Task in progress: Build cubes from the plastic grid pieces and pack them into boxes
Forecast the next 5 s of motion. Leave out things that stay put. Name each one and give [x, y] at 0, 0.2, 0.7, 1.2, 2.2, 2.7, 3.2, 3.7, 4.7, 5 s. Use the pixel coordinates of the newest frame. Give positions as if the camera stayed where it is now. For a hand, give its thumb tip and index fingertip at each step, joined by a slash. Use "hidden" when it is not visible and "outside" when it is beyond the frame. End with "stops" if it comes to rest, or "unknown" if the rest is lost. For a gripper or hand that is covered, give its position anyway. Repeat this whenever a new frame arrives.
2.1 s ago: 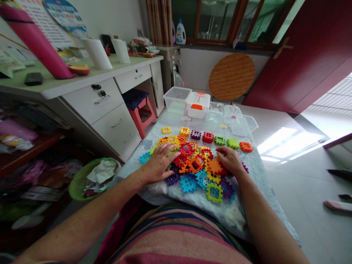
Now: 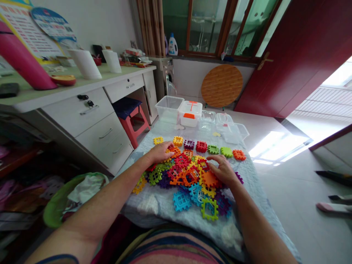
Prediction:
yellow grid piece: hidden hidden [162, 154] [164, 154] [169, 156] [170, 155] [169, 155] [176, 138] [179, 140] [178, 140]
left hand: [174, 153]/[174, 149] [172, 155]/[175, 151] [157, 157]/[167, 148] [162, 160]/[168, 152] [172, 164]/[173, 150] [170, 162]/[174, 147] [171, 162]/[176, 147] [175, 144]/[180, 132] [176, 146]/[183, 138] [176, 146]/[183, 139]

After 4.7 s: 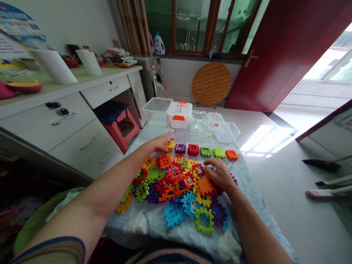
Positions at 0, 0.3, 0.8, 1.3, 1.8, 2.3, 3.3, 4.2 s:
orange window grid piece: [179, 159] [179, 159] [179, 159] [179, 159] [179, 160] [179, 160] [214, 169] [214, 168]
left hand: [166, 151]/[174, 141] [166, 151]/[174, 142] [161, 149]/[168, 133] [144, 162]/[146, 156] [159, 164]/[162, 157] [163, 163]/[168, 156] [161, 165]/[166, 155] [175, 176]/[175, 166]
right hand: [207, 168]/[204, 166] [207, 167]/[204, 166] [207, 167]/[204, 166] [201, 168]/[198, 167] [184, 162]/[180, 160] [182, 163]/[181, 163] [217, 165]/[213, 163] [206, 166]/[203, 162]

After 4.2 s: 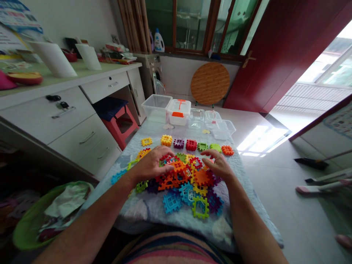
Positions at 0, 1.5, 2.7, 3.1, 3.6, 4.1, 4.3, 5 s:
orange window grid piece: [211, 161] [209, 162] [232, 147] [227, 148] stops
solid orange square piece: [202, 177] [202, 177] [202, 177] [202, 177] [202, 177] [202, 177] [202, 177] [203, 168]
left hand: [174, 167]/[174, 158] [148, 156]/[147, 151] stops
right hand: [203, 159]/[201, 156] [210, 168]/[208, 159] [232, 153]/[229, 143] [229, 155]/[224, 144] [228, 156]/[223, 148] [220, 163]/[216, 152] [207, 184]/[198, 168] [196, 173]/[196, 163]

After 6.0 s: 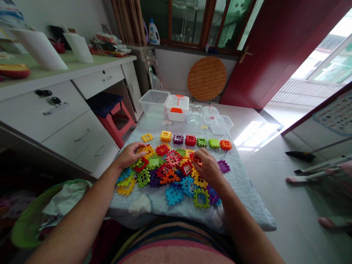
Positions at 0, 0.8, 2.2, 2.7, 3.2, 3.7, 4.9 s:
orange open frame piece: [195, 158] [207, 153] [217, 150] [227, 142] stops
right hand: [194, 162]/[194, 163] [203, 160]/[203, 150] [216, 156]/[216, 147] [228, 148]/[226, 139] [228, 149]/[225, 140] [225, 146]/[224, 138] [209, 155]/[208, 155]

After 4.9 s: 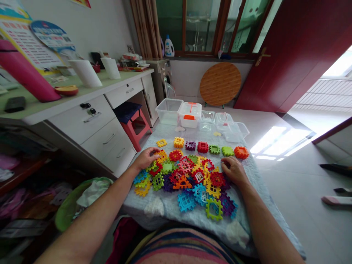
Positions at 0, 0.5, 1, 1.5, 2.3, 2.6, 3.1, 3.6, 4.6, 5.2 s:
yellow open frame piece: [162, 143] [162, 142] [164, 144] [165, 145] [165, 145] [165, 145] [165, 145] [165, 145] [177, 139] [180, 140]
yellow grid piece: [161, 156] [161, 156] [161, 156] [161, 156] [162, 161] [162, 157] [164, 143] [165, 143] [177, 137] [180, 138]
left hand: [160, 156]/[160, 152] [163, 146]/[163, 140] [164, 149]/[164, 142] [161, 152]/[159, 151] [160, 170]/[166, 158] [161, 164]/[164, 156] [165, 149]/[164, 141] [163, 150]/[165, 142] [175, 144]/[177, 136] [176, 147]/[178, 141]

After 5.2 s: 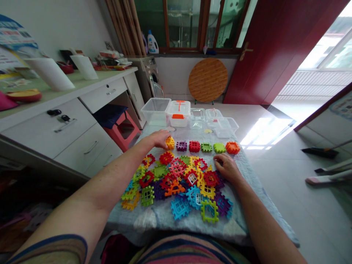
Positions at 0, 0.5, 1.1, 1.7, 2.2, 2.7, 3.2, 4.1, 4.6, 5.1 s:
red grid piece: [167, 158] [167, 158] [168, 158] [169, 159] [167, 154] [179, 167] stops

